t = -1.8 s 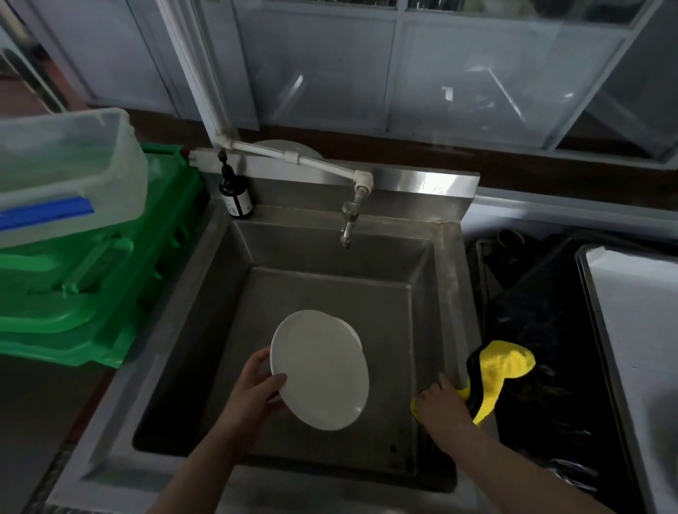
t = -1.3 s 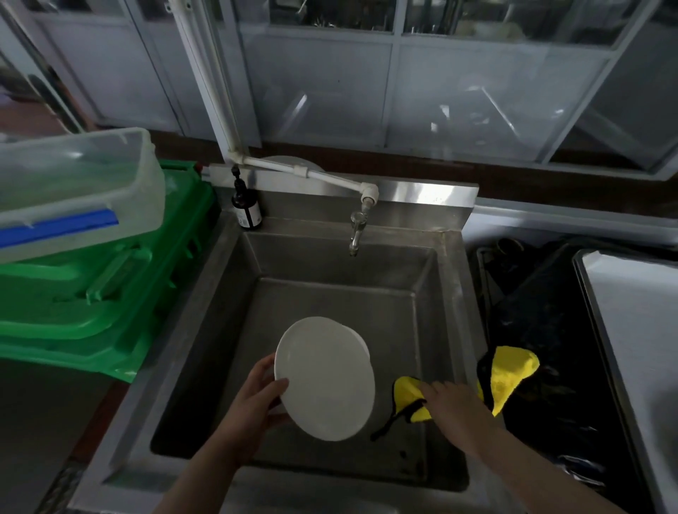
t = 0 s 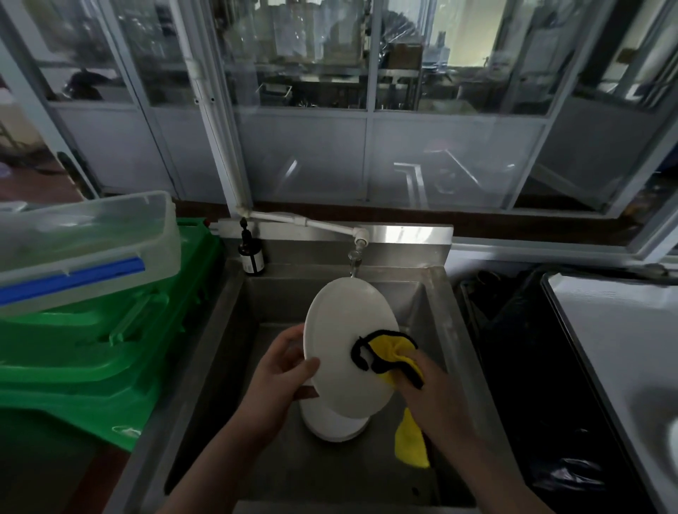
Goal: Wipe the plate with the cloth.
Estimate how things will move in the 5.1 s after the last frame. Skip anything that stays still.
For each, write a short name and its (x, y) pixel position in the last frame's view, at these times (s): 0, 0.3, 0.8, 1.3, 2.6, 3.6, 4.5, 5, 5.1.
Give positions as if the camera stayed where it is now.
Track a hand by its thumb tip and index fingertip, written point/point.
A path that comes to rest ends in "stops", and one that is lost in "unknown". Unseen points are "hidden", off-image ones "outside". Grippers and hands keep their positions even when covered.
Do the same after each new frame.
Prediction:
white round plate: (352, 347) (352, 343) (358, 353) (355, 358) (356, 361) (357, 349) (357, 351) (355, 341) (354, 340)
yellow and black cloth: (400, 382) (399, 380) (395, 347) (326, 322) (386, 385) (361, 393) (392, 390) (363, 367) (360, 379)
left hand: (318, 363)/(315, 329) (325, 357)/(319, 325) (326, 363)/(330, 331) (323, 355)/(326, 346) (333, 370)/(338, 334) (330, 357)/(334, 327) (334, 365)/(334, 330) (329, 351)/(331, 317) (327, 354)/(329, 316)
right hand: (394, 371)/(390, 351) (390, 356)/(390, 342) (386, 314)/(386, 302) (331, 331)/(324, 315) (381, 335)/(376, 342) (337, 333)/(334, 326) (387, 344)/(387, 359) (347, 332)/(346, 325) (339, 339)/(337, 332)

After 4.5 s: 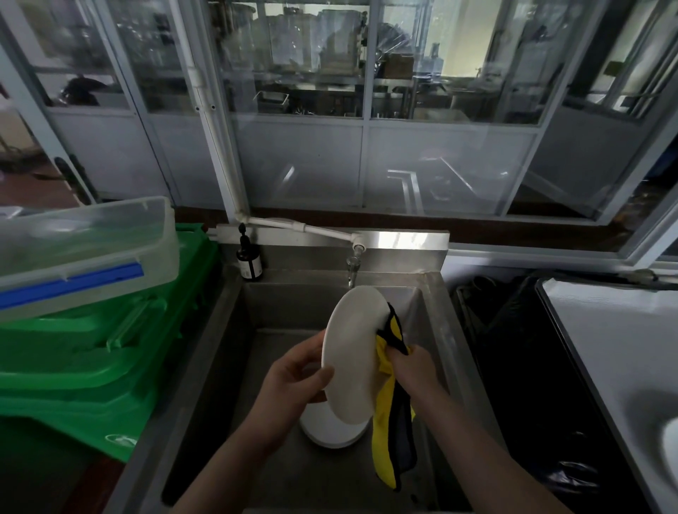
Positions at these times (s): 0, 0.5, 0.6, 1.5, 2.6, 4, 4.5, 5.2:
white round plate: (357, 355) (356, 345) (354, 344) (353, 347) (353, 352) (345, 354) (334, 335) (336, 352)
yellow and black cloth: (392, 394) (364, 371) (360, 383) (388, 384) (362, 410) (392, 403) (351, 396) (369, 410)
left hand: (335, 369)/(335, 334) (330, 356)/(332, 321) (328, 358)/(330, 321) (326, 359)/(321, 325) (327, 368)/(326, 332) (318, 369)/(317, 332) (304, 357)/(303, 320) (307, 371)/(306, 333)
right hand: (386, 348)/(386, 363) (347, 336)/(346, 330) (340, 344)/(337, 336) (374, 340)/(374, 343) (336, 370)/(336, 371) (378, 357)/(373, 351) (334, 364)/(337, 366) (349, 397)/(346, 383)

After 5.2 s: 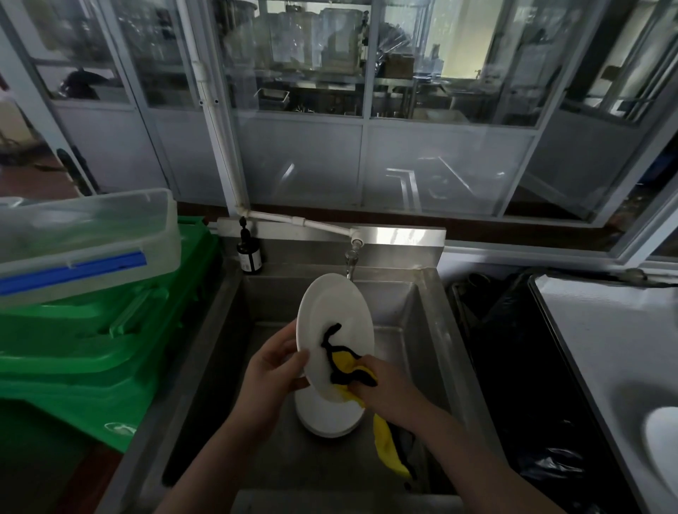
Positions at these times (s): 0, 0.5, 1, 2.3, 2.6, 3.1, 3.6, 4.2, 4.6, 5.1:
white round plate: (335, 338) (338, 337) (341, 327) (333, 303) (336, 305) (332, 314) (367, 341) (380, 353) (391, 360) (396, 369)
yellow and black cloth: (366, 394) (391, 375) (393, 385) (359, 395) (352, 395) (368, 380) (420, 397) (461, 437) (466, 446) (465, 448)
left hand: (307, 355)/(306, 320) (305, 351)/(303, 317) (310, 350)/(302, 314) (337, 343)/(310, 308) (340, 341)/(312, 308) (318, 336)/(302, 310) (332, 347)/(330, 320) (341, 353)/(346, 344) (350, 357)/(356, 352) (355, 365)/(361, 362)
right hand: (346, 381)/(344, 369) (378, 354)/(378, 349) (392, 329)/(395, 333) (356, 331)/(361, 341) (343, 334)/(348, 342) (361, 356)/(365, 348) (418, 349)/(422, 351) (484, 392)/(492, 389) (500, 411)/(510, 396) (493, 413)/(506, 397)

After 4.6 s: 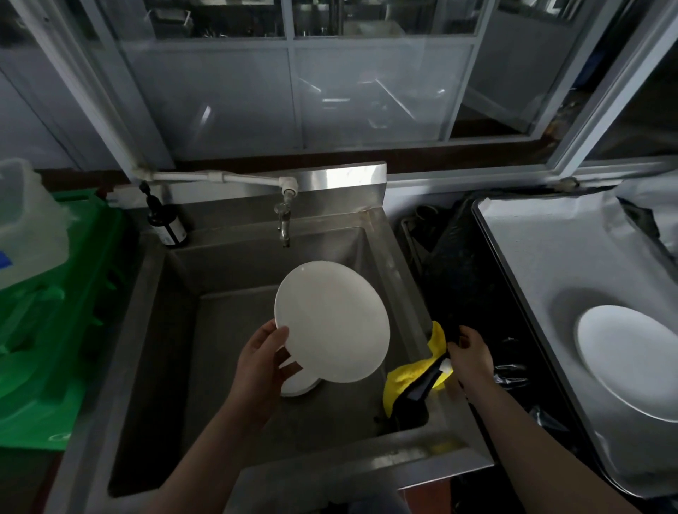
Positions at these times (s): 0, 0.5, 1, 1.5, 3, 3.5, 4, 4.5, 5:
white round plate: (333, 321) (339, 330) (325, 328) (312, 325) (304, 312) (316, 326) (325, 339) (311, 347) (301, 356)
yellow and black cloth: (422, 382) (420, 385) (407, 389) (407, 389) (407, 389) (407, 389) (407, 389) (425, 373) (423, 375)
left hand: (287, 328)/(294, 320) (293, 336)/(301, 330) (272, 332)/(284, 329) (252, 333)/(267, 332) (239, 324)/(244, 303) (256, 336)/(269, 331) (280, 342)/(282, 334) (275, 348)/(278, 343) (266, 358)/(267, 352)
right hand: (450, 343)/(459, 326) (444, 347)/(455, 329) (395, 313)/(395, 305) (372, 305)/(370, 305) (369, 299)/(362, 290) (373, 307)/(368, 298) (377, 328)/(369, 319) (389, 373)/(382, 368) (390, 389)/(383, 368)

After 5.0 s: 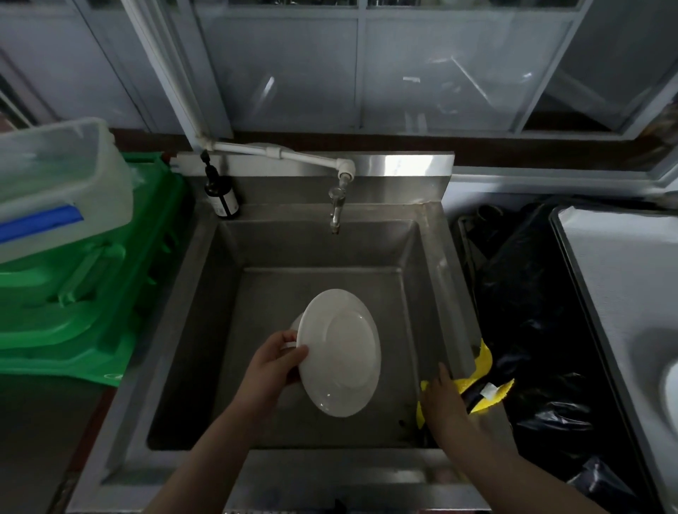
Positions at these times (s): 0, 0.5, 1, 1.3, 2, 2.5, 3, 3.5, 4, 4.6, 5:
white round plate: (339, 353) (333, 358) (328, 360) (333, 364) (341, 362) (355, 366) (353, 367) (352, 374) (344, 362) (331, 330) (336, 324)
yellow and black cloth: (466, 394) (469, 397) (432, 369) (444, 371) (435, 375) (433, 372) (386, 333) (341, 331) (401, 371) (390, 399) (383, 393)
left hand: (304, 349)/(306, 342) (297, 354)/(299, 348) (290, 357)/(293, 350) (291, 359)/(293, 353) (287, 358)/(294, 352) (307, 365)/(320, 343) (317, 359)/(324, 343) (311, 360)/(327, 345) (297, 352)/(311, 333) (281, 329)/(296, 315) (287, 330)/(302, 316)
right hand: (426, 401)/(420, 377) (437, 398)/(432, 392) (442, 365)/(437, 349) (440, 366)/(433, 324) (427, 345)/(424, 328) (413, 322)/(406, 309) (364, 317)/(357, 290) (326, 351)/(310, 322) (394, 299)/(386, 285) (397, 335)/(394, 319) (398, 323)/(391, 314)

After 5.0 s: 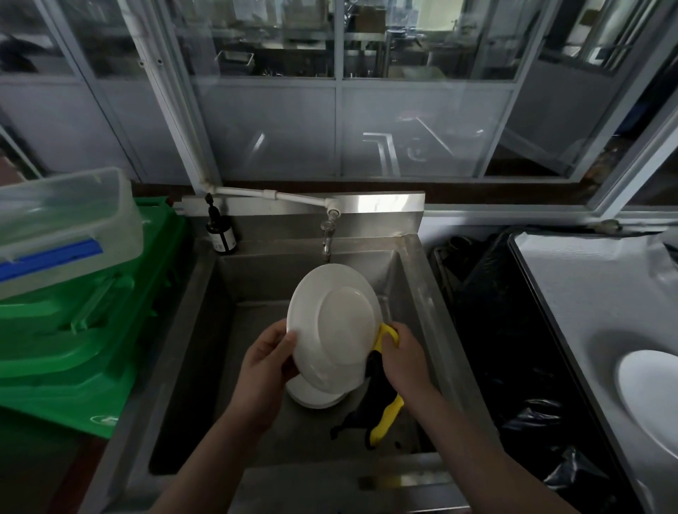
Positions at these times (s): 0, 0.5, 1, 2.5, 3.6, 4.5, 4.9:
white round plate: (335, 329) (341, 341) (326, 339) (329, 324) (328, 339) (327, 331) (317, 324)
yellow and black cloth: (378, 390) (369, 361) (345, 318) (379, 396) (343, 366) (346, 354) (357, 359)
left hand: (293, 335)/(305, 323) (306, 344)/(317, 331) (303, 335)/(314, 324) (286, 330)/(298, 316) (313, 341)/(323, 329) (295, 332)/(309, 320) (283, 328)/(294, 317)
right hand: (387, 329)/(381, 323) (367, 299)/(367, 293) (321, 310)/(320, 300) (383, 339)/(383, 345) (331, 310)/(332, 307) (331, 346)/(327, 345) (345, 351)/(343, 351)

